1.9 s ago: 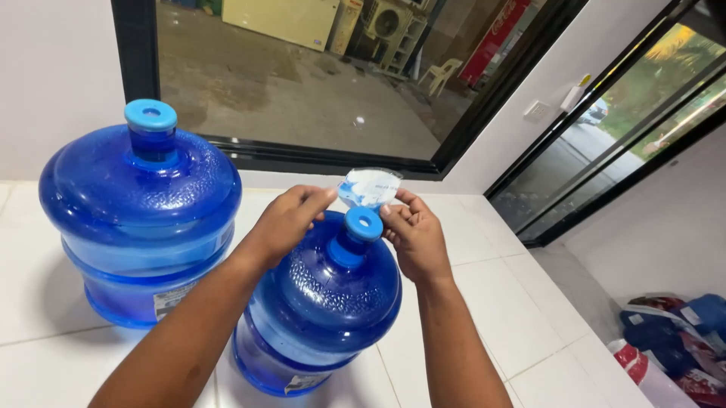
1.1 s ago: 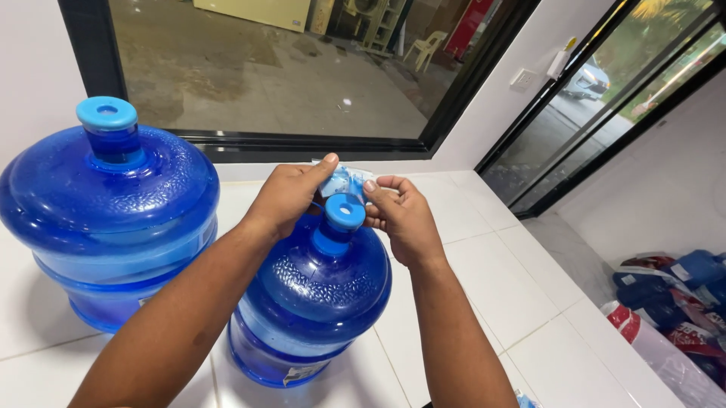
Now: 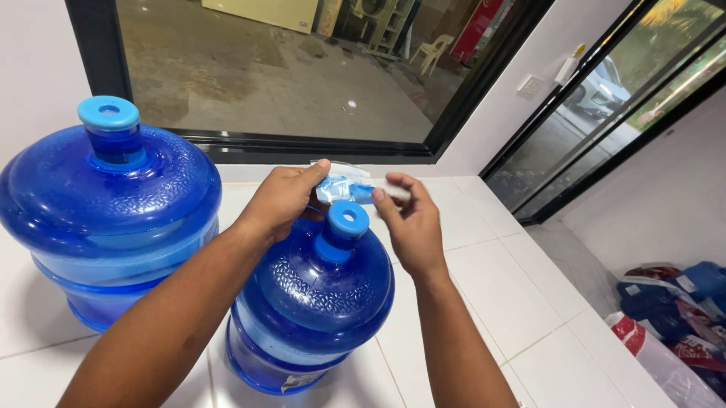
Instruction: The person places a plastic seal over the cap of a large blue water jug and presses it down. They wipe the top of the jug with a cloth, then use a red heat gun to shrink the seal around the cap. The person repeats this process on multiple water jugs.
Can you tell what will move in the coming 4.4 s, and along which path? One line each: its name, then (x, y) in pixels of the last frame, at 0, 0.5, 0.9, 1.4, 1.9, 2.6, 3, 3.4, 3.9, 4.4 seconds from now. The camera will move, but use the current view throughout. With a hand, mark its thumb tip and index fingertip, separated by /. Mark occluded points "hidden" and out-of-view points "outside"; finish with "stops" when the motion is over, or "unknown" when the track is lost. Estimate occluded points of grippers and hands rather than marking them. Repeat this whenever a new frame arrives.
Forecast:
white and blue plastic cap seal: (346, 186) (343, 192) (339, 184) (334, 184) (348, 196) (352, 201) (345, 213) (352, 202) (345, 198) (358, 199)
left hand: (330, 163)/(335, 190) (349, 177)/(342, 196) (346, 185)/(329, 204) (350, 189)/(333, 208) (347, 218)/(344, 221) (355, 241)/(348, 211) (348, 259)/(331, 186) (367, 235)/(348, 194) (361, 218)/(348, 190) (368, 231)/(339, 185)
right hand: (374, 192)/(384, 178) (362, 201)/(359, 200) (373, 196)/(373, 195) (360, 208)/(357, 208) (361, 246)/(364, 243) (347, 246)/(345, 208) (354, 234)/(349, 205) (362, 221)/(350, 200) (362, 205)/(354, 218) (369, 223)/(355, 220)

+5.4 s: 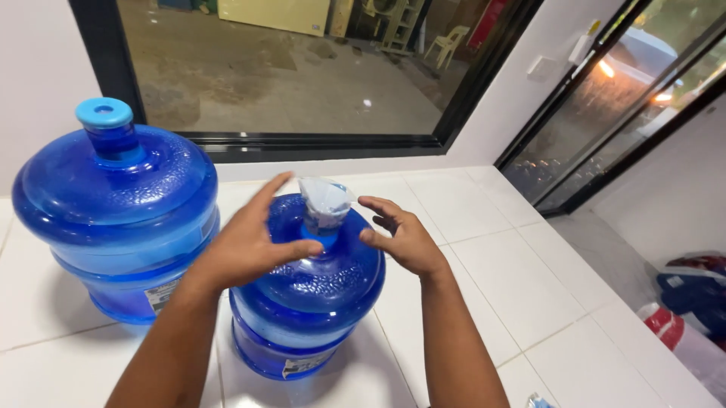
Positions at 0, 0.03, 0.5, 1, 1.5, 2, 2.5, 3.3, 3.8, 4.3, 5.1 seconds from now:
large blue water jug: (306, 289) (306, 289) (304, 275) (408, 284) (419, 296) (419, 296) (419, 296) (419, 296) (419, 296) (419, 296) (429, 297)
white and blue plastic cap seal: (326, 202) (326, 202) (326, 202) (326, 202) (326, 202) (486, 213) (475, 219) (488, 226) (500, 226) (492, 224) (611, 225)
left hand: (322, 249)/(288, 171) (312, 245)/(276, 179) (227, 254)/(232, 219) (386, 199)/(394, 214) (516, 242)/(475, 193) (521, 209)/(505, 195) (500, 250)/(460, 210) (503, 268)/(457, 201) (503, 220)/(491, 213) (523, 250)/(467, 204) (499, 257)/(450, 201)
right hand: (356, 236)/(359, 201) (363, 230)/(362, 203) (396, 246)/(369, 223) (478, 315)/(484, 304) (534, 298)/(541, 285) (511, 241)/(496, 217) (490, 242)/(481, 216) (502, 245)/(494, 214) (507, 216)/(491, 200) (515, 223)/(498, 196) (510, 263)/(494, 244)

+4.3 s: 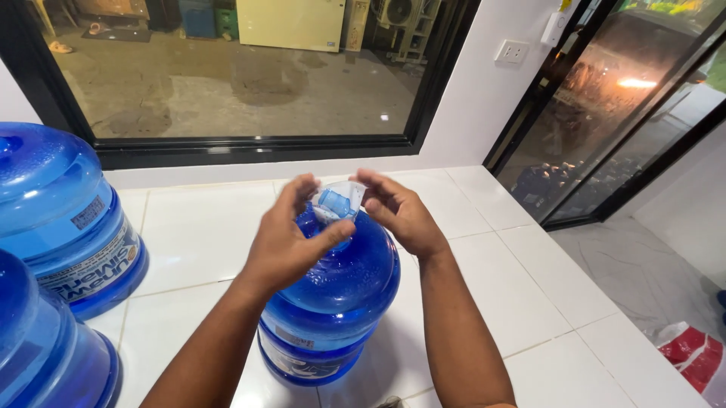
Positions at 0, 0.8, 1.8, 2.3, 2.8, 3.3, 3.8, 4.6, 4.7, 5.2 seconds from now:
large blue water jug: (327, 297) (326, 295) (433, 284) (450, 276) (427, 268) (462, 277) stops
large blue water jug: (48, 342) (48, 342) (48, 342) (48, 342) (48, 342) (48, 342) (48, 342) (275, 305) stops
white and blue plastic cap seal: (337, 204) (512, 211) stops
grey-blue cloth: outside outside outside outside outside outside outside (308, 255) (241, 262) (240, 304)
left hand: (355, 231)/(310, 182) (343, 241)/(300, 181) (426, 290)/(392, 230) (358, 375)/(356, 334) outside (177, 207)/(187, 204) (327, 239)/(344, 232) (174, 310)/(225, 285) (163, 321)/(187, 298) (75, 326)/(135, 309)
right hand: (364, 202)/(358, 175) (392, 255)/(389, 234) (514, 311)/(484, 284) (492, 210)/(508, 231) (350, 309)/(379, 297) outside/(315, 401) outside (320, 307)/(341, 269) (226, 314)/(262, 290) (263, 313)/(284, 294)

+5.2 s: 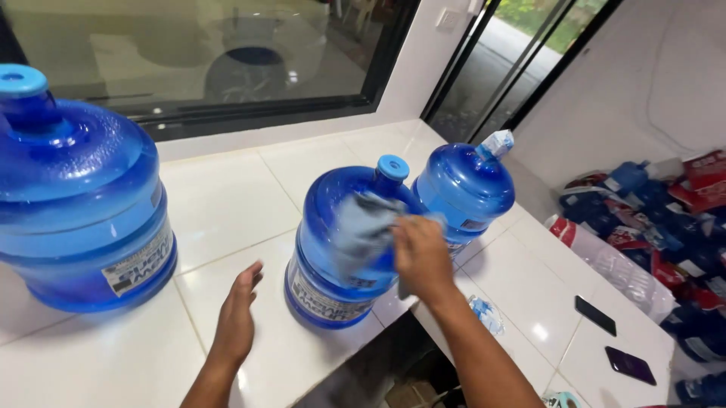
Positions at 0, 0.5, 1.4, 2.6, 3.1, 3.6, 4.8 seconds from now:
white and blue plastic cap seal: hidden hidden hidden (498, 308) (476, 287) (378, 128) (392, 142)
grey-blue cloth: (369, 232) (368, 192) (523, 284) (550, 314) stops
left hand: (244, 276)/(261, 262) (260, 245)/(281, 229) (384, 366)/(387, 359) (465, 322)/(461, 325) (480, 283)/(470, 288) (382, 129)/(369, 144) (391, 143)/(379, 165)
right hand: (397, 231)/(396, 219) (365, 151)/(371, 162) (547, 281)/(544, 296) (505, 314)/(503, 312) (495, 306)/(520, 276) (425, 169)/(421, 160) (408, 151)/(404, 178)

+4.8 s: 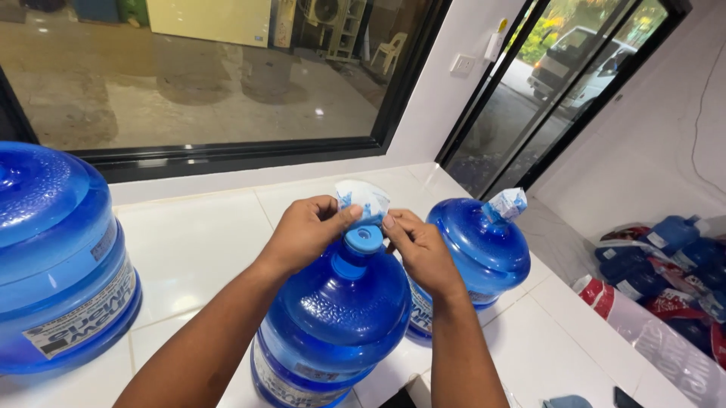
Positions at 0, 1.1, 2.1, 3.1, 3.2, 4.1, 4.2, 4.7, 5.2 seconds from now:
white and blue plastic cap seal: (363, 202) (360, 206) (368, 211) (362, 219) (361, 233) (368, 222) (367, 221) (369, 223) (359, 243)
left hand: (361, 204)/(348, 227) (355, 193)/(346, 221) (358, 229)/(345, 236) (366, 244)/(355, 234) (358, 259)/(345, 245) (366, 203)/(357, 187) (365, 217)/(360, 216) (372, 223)/(363, 214) (357, 282)/(342, 215)
right hand: (380, 216)/(376, 245) (382, 222)/(379, 203) (372, 229)/(361, 234) (360, 248)/(356, 237) (357, 262)/(355, 246) (376, 234)/(363, 226) (372, 234)/(362, 228) (376, 235)/(363, 230) (357, 276)/(355, 237)

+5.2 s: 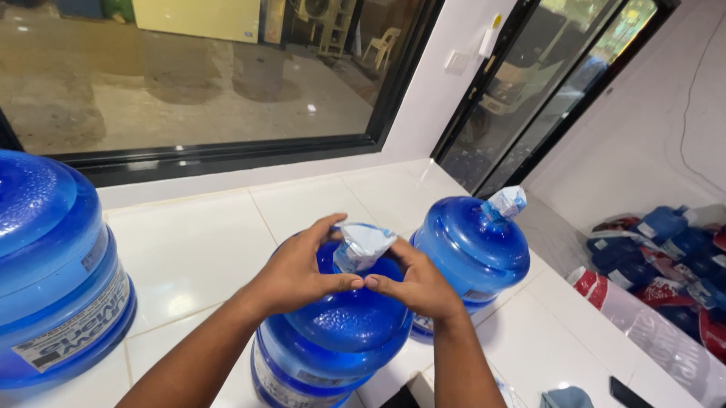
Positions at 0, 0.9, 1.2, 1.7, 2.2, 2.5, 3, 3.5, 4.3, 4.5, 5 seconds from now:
large blue water jug: (471, 258) (471, 258) (471, 258) (471, 258) (471, 258) (471, 258) (464, 257) (475, 249) (490, 252) stops
large blue water jug: (331, 326) (331, 326) (331, 326) (331, 326) (331, 326) (331, 326) (328, 312) (376, 282) (411, 262) stops
left hand: (361, 286)/(344, 217) (330, 258)/(339, 241) (352, 238)/(355, 220) (361, 231)/(354, 207) (359, 287)/(336, 213) (376, 300)/(341, 202) (311, 335)/(295, 300) (405, 339)/(360, 274) outside/(381, 382) outside outside/(300, 407)
right hand: (361, 279)/(358, 239) (371, 256)/(376, 214) (371, 244)/(374, 212) (368, 248)/(366, 224) (349, 294)/(361, 234) (383, 321)/(412, 258) (446, 265)/(521, 258) (483, 272)/(541, 241) (480, 395)/(488, 396) outside/(483, 398) (490, 387)/outside

